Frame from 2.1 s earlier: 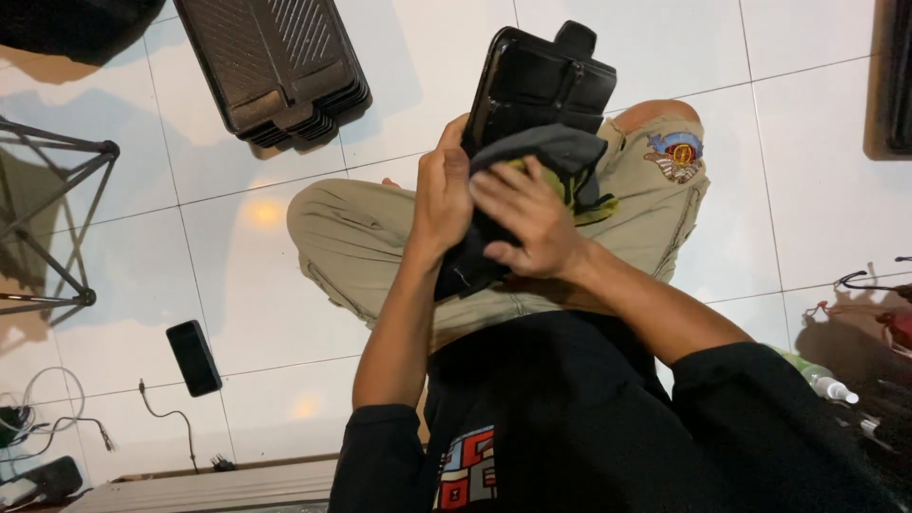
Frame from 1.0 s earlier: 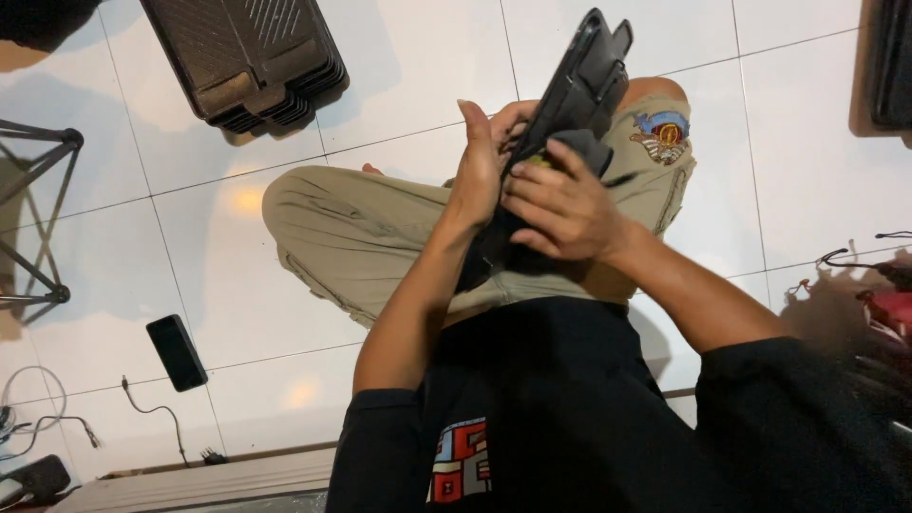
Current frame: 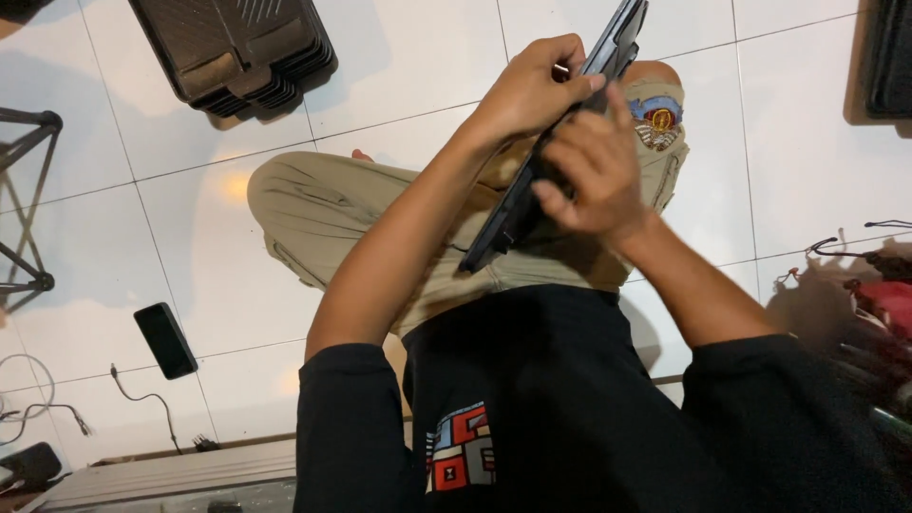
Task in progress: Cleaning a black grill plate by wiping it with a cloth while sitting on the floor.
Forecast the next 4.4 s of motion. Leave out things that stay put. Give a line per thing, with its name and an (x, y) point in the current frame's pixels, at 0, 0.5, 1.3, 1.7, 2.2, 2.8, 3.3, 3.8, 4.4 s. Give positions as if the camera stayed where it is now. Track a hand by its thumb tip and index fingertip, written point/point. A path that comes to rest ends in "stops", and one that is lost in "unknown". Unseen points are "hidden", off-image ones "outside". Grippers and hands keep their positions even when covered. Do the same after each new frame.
black grill plate: (553, 143) (556, 133) (533, 117) (533, 122) (526, 123) (530, 128) (533, 129) (539, 132) (538, 135)
green and grey cloth: (581, 150) (559, 179) (554, 156) (561, 144) (538, 175) (562, 146) (546, 170) (546, 175) (563, 150)
left hand: (593, 84)/(571, 86) (593, 75)/(559, 86) (531, 48)/(528, 66) (482, 21)/(539, 40) (511, 69)/(512, 63) (493, 52)/(512, 55) (496, 51)/(514, 46) (490, 59)/(516, 52) (502, 72)/(527, 59)
right hand: (537, 178)/(544, 157) (486, 276)/(478, 253) (502, 188)/(502, 152) (509, 168)/(527, 117) (467, 214)/(461, 175) (510, 157)/(537, 113) (478, 213)/(488, 162) (475, 225)/(484, 169) (559, 105)/(555, 101)

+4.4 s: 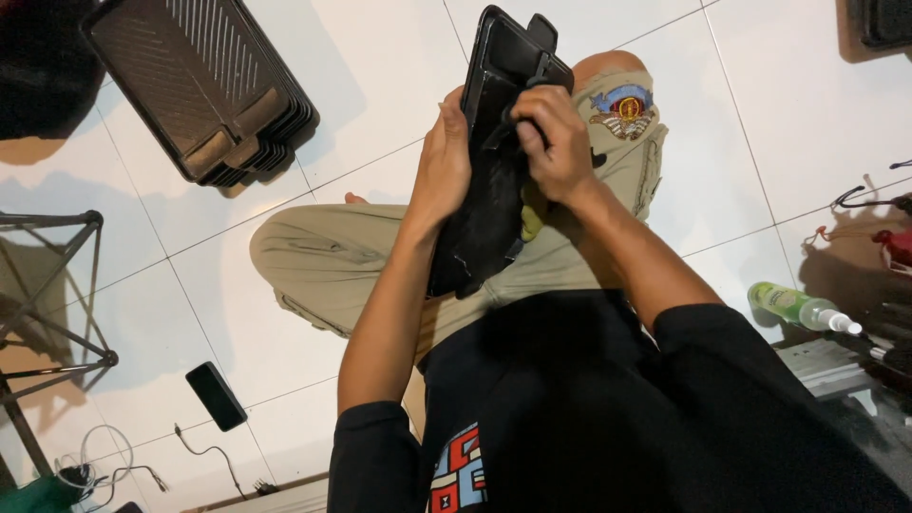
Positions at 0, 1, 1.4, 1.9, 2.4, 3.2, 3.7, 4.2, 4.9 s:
black grill plate: (499, 157) (495, 156) (485, 162) (436, 146) (435, 145) (385, 161) (417, 167) (504, 219) (504, 170)
green and grey cloth: (530, 164) (535, 136) (561, 148) (511, 174) (531, 172) (515, 159) (554, 126) (565, 157) (657, 106)
left hand: (445, 110)/(478, 87) (436, 105)/(470, 85) (469, 131)/(448, 107) (383, 146)/(367, 139) (388, 154)/(373, 148) (311, 216)/(292, 202) (317, 257)/(321, 228) (497, 210)/(466, 201) (396, 223)/(386, 223)
right hand: (515, 124)/(514, 120) (471, 171)/(457, 133) (508, 186)/(518, 141) (433, 267)/(427, 215) (471, 220)/(478, 173) (492, 152)/(498, 139) (547, 117)/(587, 153) (551, 175)/(593, 163) (639, 105)/(656, 110)

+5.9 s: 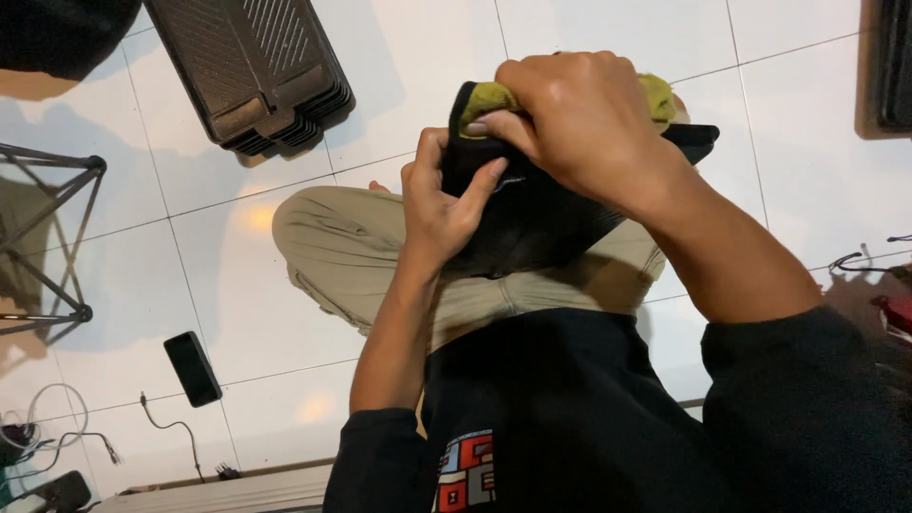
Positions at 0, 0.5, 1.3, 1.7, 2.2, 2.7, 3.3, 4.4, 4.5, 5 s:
black grill plate: (544, 197) (525, 205) (507, 198) (494, 182) (495, 181) (499, 177) stops
green and grey cloth: (556, 103) (572, 134) (608, 126) (647, 150) (629, 124) (631, 134) (628, 138) (636, 143) (633, 141) (659, 147)
left hand: (498, 164)/(476, 142) (473, 182)/(448, 174) (436, 172)/(414, 162) (416, 145)/(401, 150) (422, 150)/(404, 144) (424, 148)/(403, 144) (422, 145)/(404, 141) stops
right hand: (491, 116)/(510, 103) (548, 152)/(551, 147) (492, 132)/(518, 99) (612, 147)/(619, 134) (586, 129)/(600, 83) (599, 116)/(600, 77) (591, 124)/(597, 72) (600, 126)/(620, 64) (595, 135)/(620, 67) (618, 133)/(620, 96)

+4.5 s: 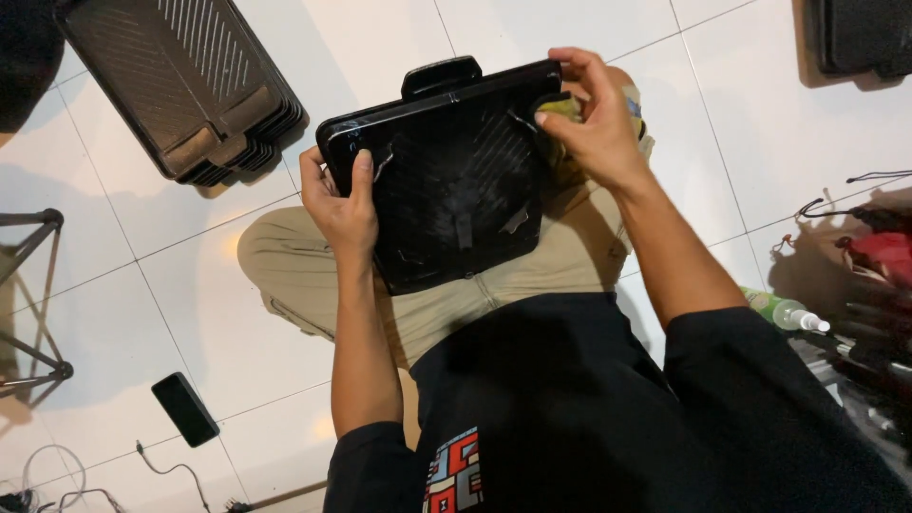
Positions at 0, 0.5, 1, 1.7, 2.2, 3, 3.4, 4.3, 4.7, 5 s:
black grill plate: (449, 174) (449, 172) (442, 169) (444, 171) (437, 166) (439, 168) (436, 171) (435, 169) stops
green and grey cloth: (574, 125) (602, 127) (583, 150) (571, 145) (552, 165) (570, 142) (555, 152) (553, 148) (549, 151) (549, 140)
left hand: (364, 156)/(344, 151) (359, 155)/(340, 151) (359, 146)/(340, 149) (366, 142)/(347, 141) (356, 133)/(339, 134) (359, 140)/(341, 141) (356, 140)/(339, 142) stops
right hand: (537, 124)/(549, 54) (561, 118)/(557, 83) (500, 192)/(542, 122) (498, 205)/(504, 148) (467, 262)/(470, 218) (481, 167)/(496, 128) (462, 204)/(479, 159) (453, 199)/(464, 152) (449, 206)/(455, 171) (450, 176)/(456, 136)

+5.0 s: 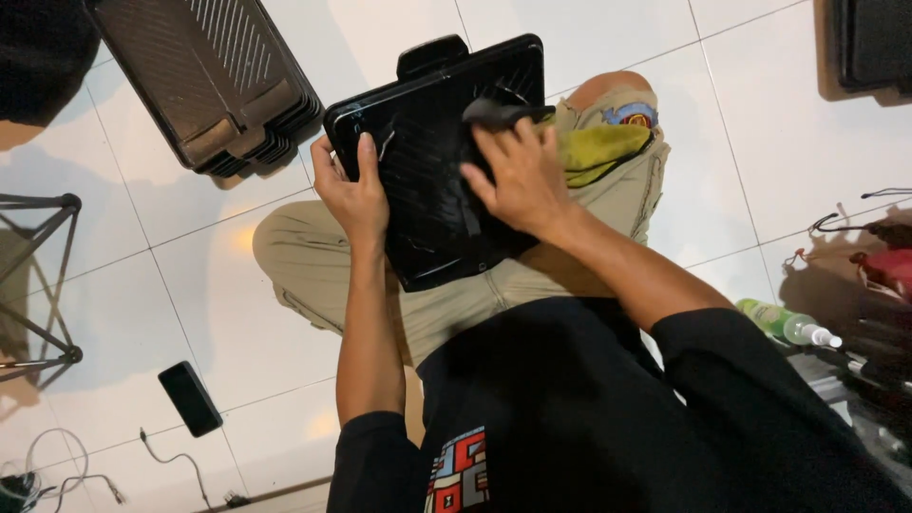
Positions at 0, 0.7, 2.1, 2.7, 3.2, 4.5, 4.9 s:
black grill plate: (446, 161) (451, 166) (453, 176) (445, 170) (452, 171) (459, 170) (472, 167)
green and grey cloth: (563, 143) (566, 141) (518, 121) (524, 166) (512, 174) (512, 193) (499, 175)
left hand: (368, 136)/(355, 139) (369, 138)/(356, 142) (356, 142)/(367, 138) (335, 147)/(363, 136) (345, 148)/(364, 135) (373, 138)/(373, 130) (403, 115)/(400, 108)
right hand: (463, 175)/(470, 136) (466, 184)/(478, 136) (418, 154)/(411, 97) (458, 228)/(442, 178) (457, 231)/(461, 172) (451, 249)/(435, 202) (423, 228)/(417, 172)

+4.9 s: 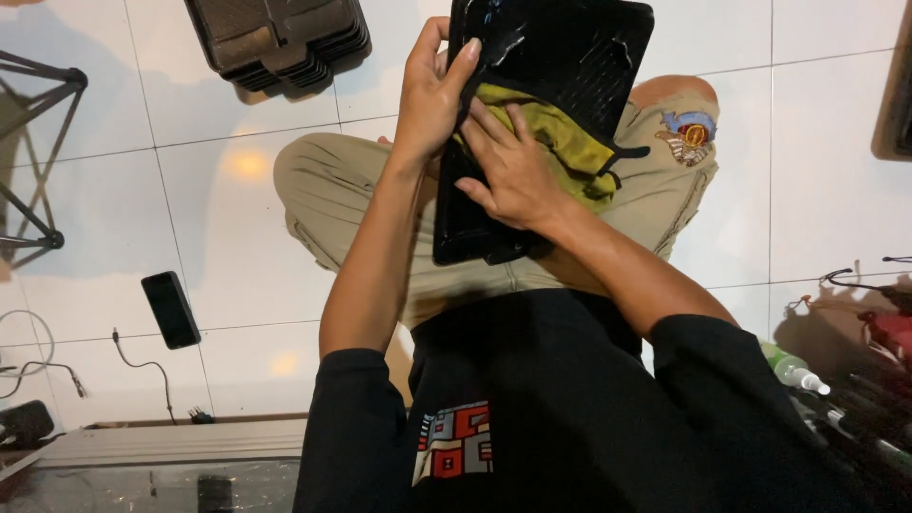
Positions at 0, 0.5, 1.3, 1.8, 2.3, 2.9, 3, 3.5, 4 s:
black grill plate: (530, 125) (526, 125) (525, 116) (530, 123) (538, 127) (537, 134) (541, 136) (613, 90) (535, 86)
green and grey cloth: (549, 143) (542, 163) (555, 176) (565, 158) (571, 123) (589, 130) (592, 130) (809, 16) (649, 227)
left hand: (474, 50)/(472, 42) (466, 43)/(467, 35) (460, 43)/(462, 33) (449, 39)/(476, 35) (428, 64)/(476, 50) (466, 96)/(479, 57) (498, 98)/(491, 62) (592, 185)/(599, 188) (581, 224)/(563, 229)
right hand: (456, 180)/(463, 120) (459, 207)/(454, 149) (515, 183)/(518, 135) (521, 148)/(526, 106) (555, 74)/(537, 37) (616, 12)/outside (621, 8)/outside outside (684, 80)/(682, 89)

